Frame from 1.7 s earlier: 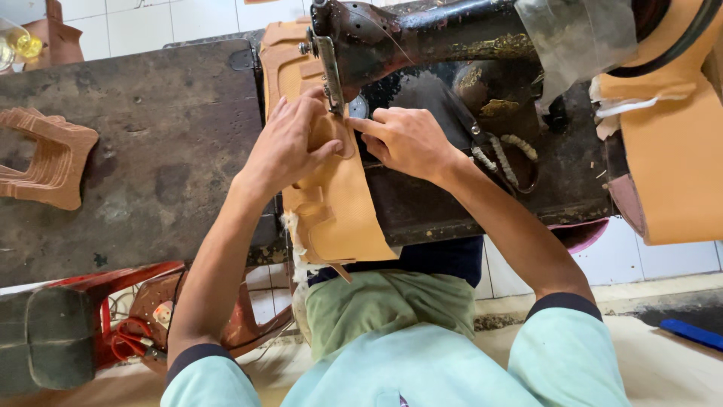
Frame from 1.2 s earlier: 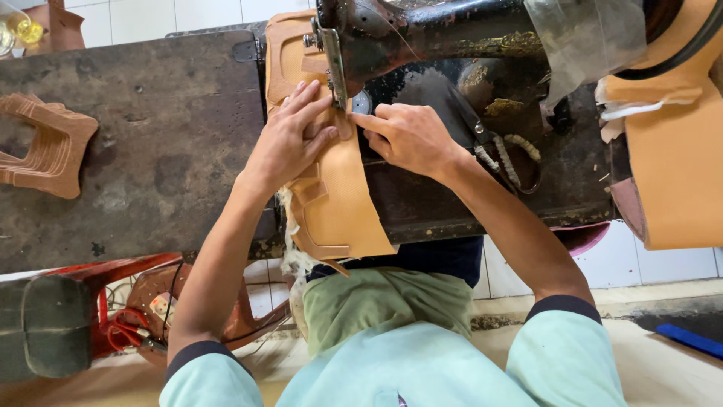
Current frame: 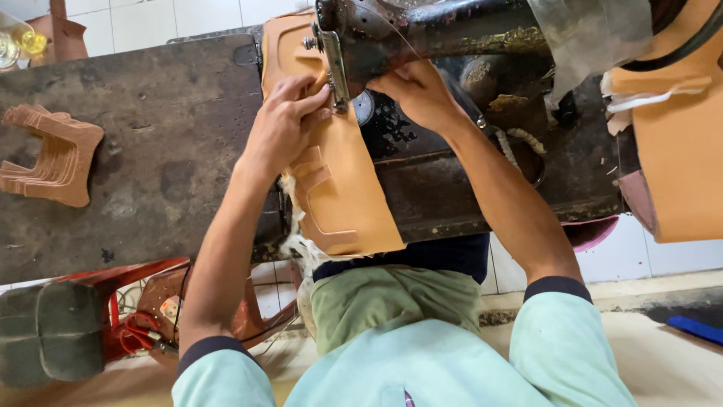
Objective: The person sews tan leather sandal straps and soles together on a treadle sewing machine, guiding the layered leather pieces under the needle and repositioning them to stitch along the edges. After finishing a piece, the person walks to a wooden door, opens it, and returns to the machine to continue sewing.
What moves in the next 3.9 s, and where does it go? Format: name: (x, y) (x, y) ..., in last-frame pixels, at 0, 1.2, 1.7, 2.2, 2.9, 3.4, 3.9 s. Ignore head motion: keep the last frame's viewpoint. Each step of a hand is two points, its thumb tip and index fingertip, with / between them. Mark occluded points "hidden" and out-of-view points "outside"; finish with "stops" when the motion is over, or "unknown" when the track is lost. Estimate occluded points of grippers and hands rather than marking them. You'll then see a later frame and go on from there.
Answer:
tan leather sheet with brown sandal straps: (328, 147) (358, 143) (351, 149) (316, 189) (568, 84) (573, 17) hidden
left hand: (332, 109)/(332, 85) (336, 128)/(324, 127) (337, 121)/(325, 114) (333, 112)/(321, 68) (385, 199)/(383, 166) (396, 163)/(383, 146) (580, 162)/(579, 145)
right hand: (371, 74)/(360, 67) (369, 79)/(397, 101) (569, 41)/(583, 42) outside (381, 198)/(379, 171) (446, 217)/(432, 191) unknown

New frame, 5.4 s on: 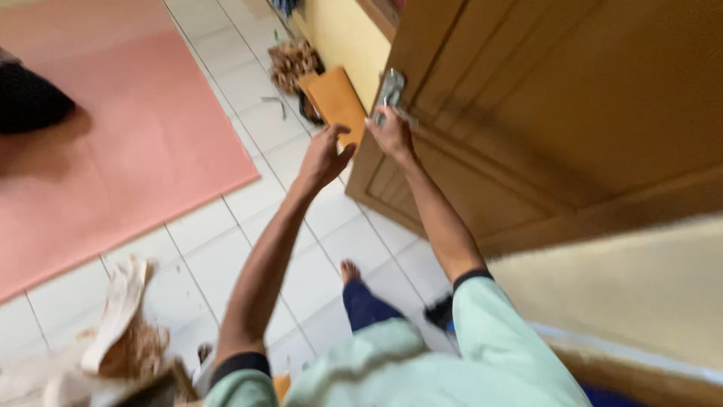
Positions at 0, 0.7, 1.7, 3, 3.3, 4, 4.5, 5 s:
brown wooden door: (542, 124) (552, 122) (659, 328) (434, 351) stops
left hand: (366, 142)/(353, 121) (409, 101)/(389, 85) outside/(436, 375) outside outside outside outside outside
right hand: (346, 99)/(362, 84) (352, 153)/(369, 164) outside outside outside outside outside outside

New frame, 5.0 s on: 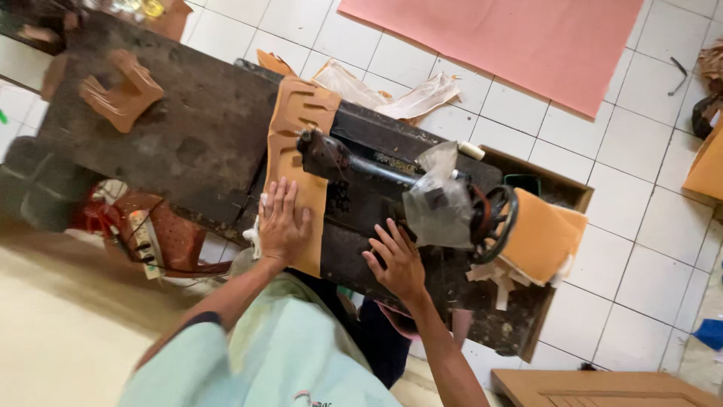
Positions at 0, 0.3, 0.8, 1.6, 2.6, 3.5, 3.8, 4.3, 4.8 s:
tan leather sheet with brown sandal straps: (298, 170) (310, 173) (318, 182) (311, 180) (318, 187) (322, 183) stops
left hand: (310, 208)/(296, 178) (307, 211)/(305, 183) (321, 217)/(320, 183) (308, 171)/(310, 149) (332, 164)/(343, 136) (332, 172)/(342, 141) (334, 173)/(343, 139) (333, 168)/(343, 136) (333, 166)/(341, 136)
right hand: (363, 250)/(370, 237) (375, 247)/(381, 238) (357, 218)/(365, 212) (350, 204)/(361, 191) (363, 143)/(369, 126) (364, 144)/(370, 134) (358, 142)/(363, 124) (365, 156)/(369, 150) (329, 200)/(344, 211)

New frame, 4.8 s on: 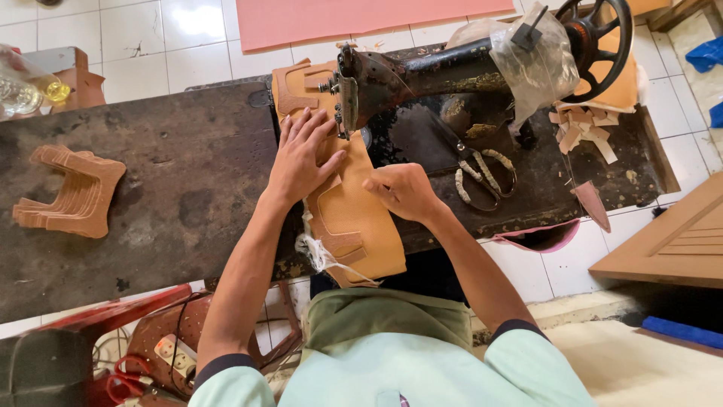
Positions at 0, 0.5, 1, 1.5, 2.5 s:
left hand: (343, 152)/(333, 118) (343, 153)/(332, 120) (340, 154)/(329, 121) (341, 142)/(334, 124) (347, 128)/(333, 119)
right hand: (366, 181)/(384, 188) (432, 157)/(410, 211) (382, 213)/(358, 270) (376, 211)/(352, 257) (373, 209)/(348, 255)

